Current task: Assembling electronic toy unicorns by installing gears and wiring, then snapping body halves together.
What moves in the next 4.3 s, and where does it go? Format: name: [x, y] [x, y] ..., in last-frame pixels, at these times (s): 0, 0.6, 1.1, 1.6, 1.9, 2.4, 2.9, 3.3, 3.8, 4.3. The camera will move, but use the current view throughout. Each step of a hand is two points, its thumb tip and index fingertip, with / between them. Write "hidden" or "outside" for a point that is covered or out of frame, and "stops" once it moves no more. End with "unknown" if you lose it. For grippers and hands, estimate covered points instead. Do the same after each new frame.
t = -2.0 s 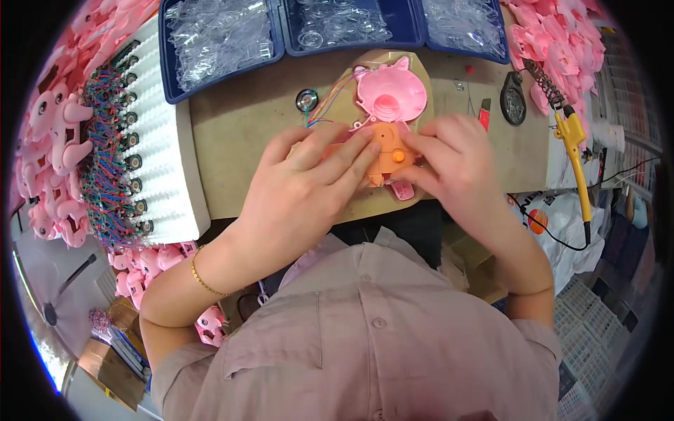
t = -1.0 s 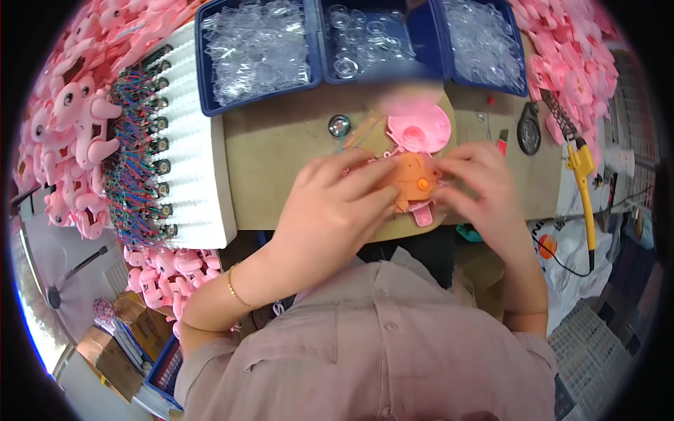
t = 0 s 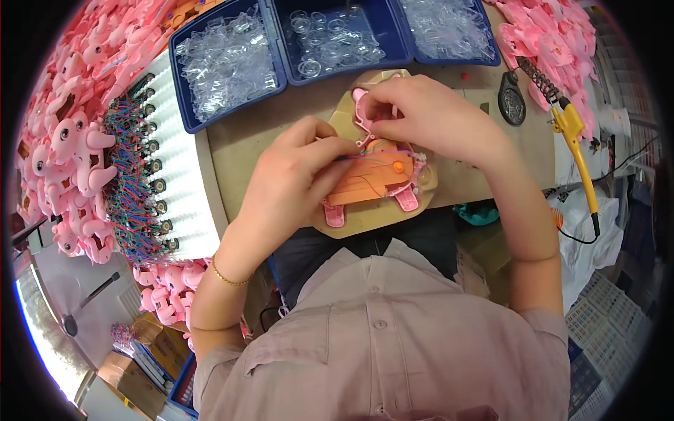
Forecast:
left hand: [341, 167]/[350, 151] [331, 170]/[336, 155] [343, 167]/[349, 150] [338, 158]/[336, 151] [353, 197]/[356, 173] [361, 204]/[363, 166] [362, 205]/[376, 179] [359, 200]/[369, 180] [366, 212]/[386, 188] [371, 218]/[383, 200]
right hand: [377, 122]/[376, 115] [398, 131]/[394, 117] [393, 127]/[388, 114] [387, 204]/[375, 194] [419, 194]/[415, 178] [437, 191]/[437, 175] [440, 178]/[436, 177] [422, 214]/[426, 210] [423, 162]/[417, 153] [421, 172]/[418, 161]

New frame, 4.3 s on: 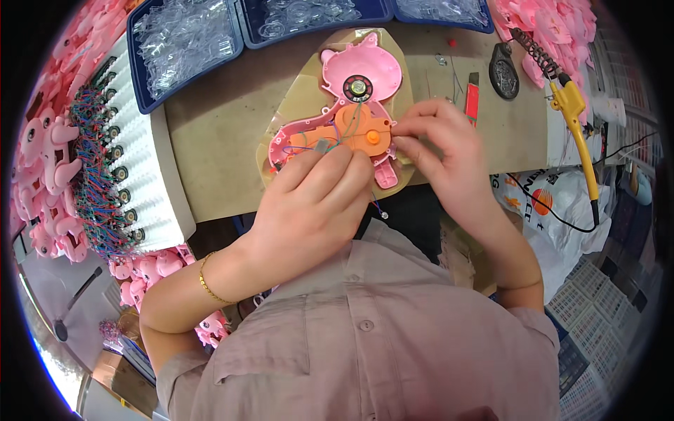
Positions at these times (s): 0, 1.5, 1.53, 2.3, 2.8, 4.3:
small speaker with wiring harness: [358, 89] [343, 86] [341, 84] [353, 89] stops
left hand: [343, 197]/[357, 175] [344, 201]/[354, 174] [344, 204]/[353, 176] [40, 150]/[37, 144] [107, 30]/[110, 39] [80, 167]/[106, 151]
right hand: [401, 143]/[398, 130] [365, 83]/[370, 68] [365, 85]/[368, 71] [408, 11]/outside [388, 1]/outside [420, 171]/[426, 137]

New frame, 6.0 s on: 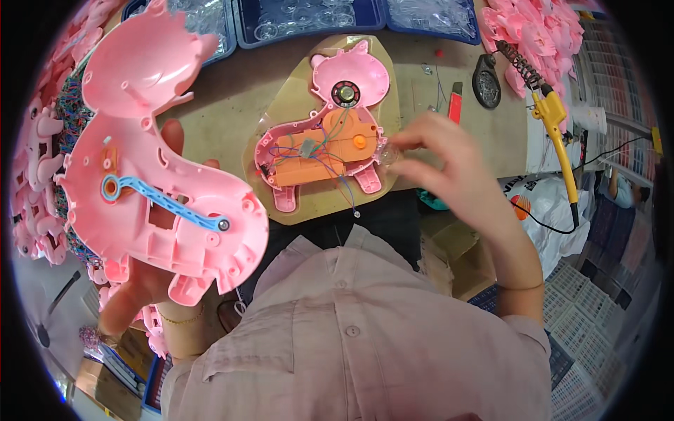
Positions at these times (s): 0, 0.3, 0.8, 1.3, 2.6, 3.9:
pink unicorn half with legs and blue linkage: [153, 168] [171, 157] [230, 149] [248, 136] [286, 129] [422, 230]
left hand: [106, 260]/[154, 135] [159, 216]/[169, 134] [202, 204]/[218, 156] [252, 193]/[251, 151] [299, 187]/[284, 153] [311, 164]/[333, 147]
right hand: [405, 159]/[403, 144] [391, 198]/[382, 182] [333, 208]/[332, 193] [354, 194]/[350, 184] [320, 175]/[324, 161] [371, 175]/[324, 90]

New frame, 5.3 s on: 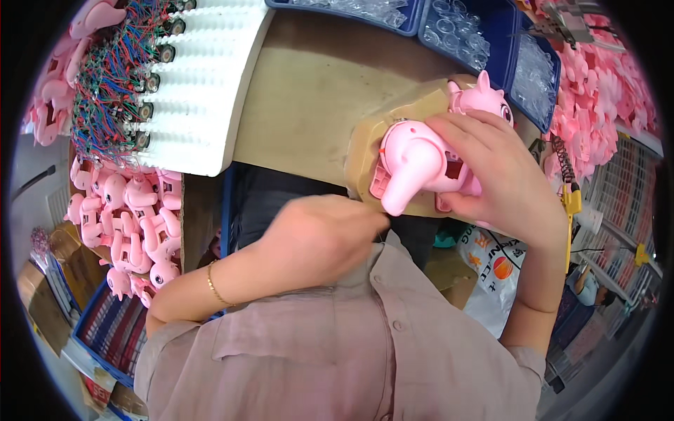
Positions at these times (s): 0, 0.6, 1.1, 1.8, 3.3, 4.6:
pink unicorn body half shell: [379, 181] [379, 181] [379, 181] [379, 181] hidden [380, 226]
pink unicorn half with legs and blue linkage: [448, 147] [437, 147] [464, 150] [461, 147] [471, 154] [500, 226]
left hand: [357, 216]/[387, 198] [360, 176]/[374, 145] [422, 193]/[477, 132] [428, 184]/[462, 138] [432, 180]/[459, 138] [432, 222]/[465, 162]
right hand: [453, 193]/[429, 126] [449, 190]/[431, 122] [477, 208]/[472, 200] [475, 80]/[477, 73] [501, 62]/[479, 78] [621, 256]/[567, 216]

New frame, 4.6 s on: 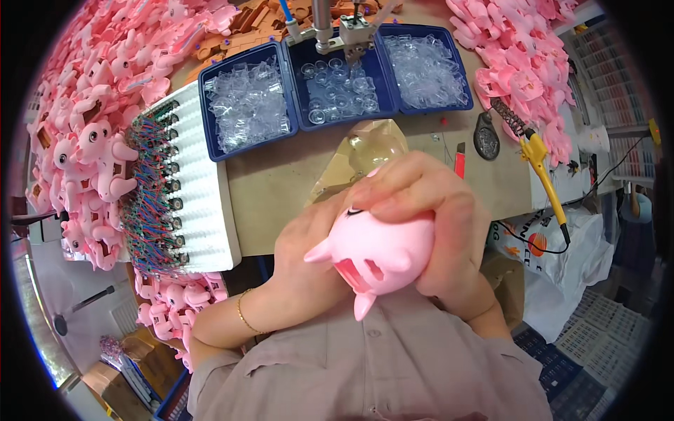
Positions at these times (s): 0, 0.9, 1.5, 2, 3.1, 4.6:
pink unicorn body half shell: [398, 263] [432, 187] [431, 172] [385, 213] [364, 259] [211, 273]
pink unicorn half with legs and blue linkage: [369, 240] [386, 225] [385, 203] [359, 207] [353, 259] [193, 308]
left hand: [365, 252]/[362, 200] [376, 282]/[327, 188] [378, 256]/[355, 167] [339, 230]/[341, 181] [359, 246]/[376, 249] [175, 301]/[191, 288]
right hand: [461, 210]/[377, 214] [512, 169]/[447, 107] [392, 180]/[399, 96] [407, 221]/[378, 188] [389, 264]/[366, 248] [290, 255]/[290, 257]

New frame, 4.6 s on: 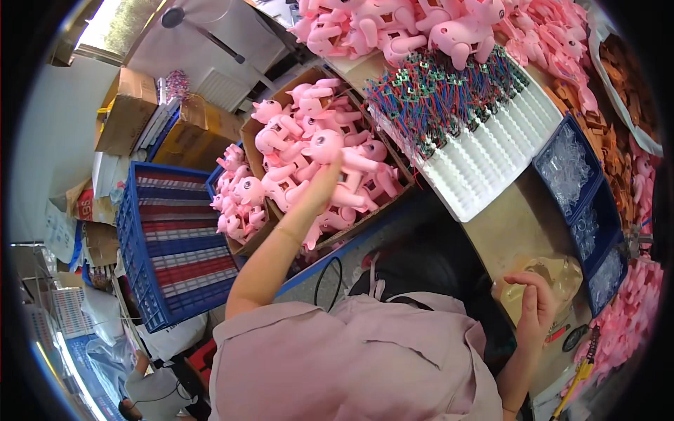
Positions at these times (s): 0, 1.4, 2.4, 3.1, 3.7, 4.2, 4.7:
pink unicorn body half shell: hidden hidden [545, 294] [542, 290] [567, 291] stops
orange gearbox: hidden hidden hidden hidden [531, 281] [547, 304] [525, 327]
right hand: [532, 285]/[518, 280] [651, 277]/[649, 281] [513, 306]/[538, 285] [508, 308]/[535, 287] [544, 320]/[556, 311] [551, 325]/[566, 326] [540, 346]/[558, 327]

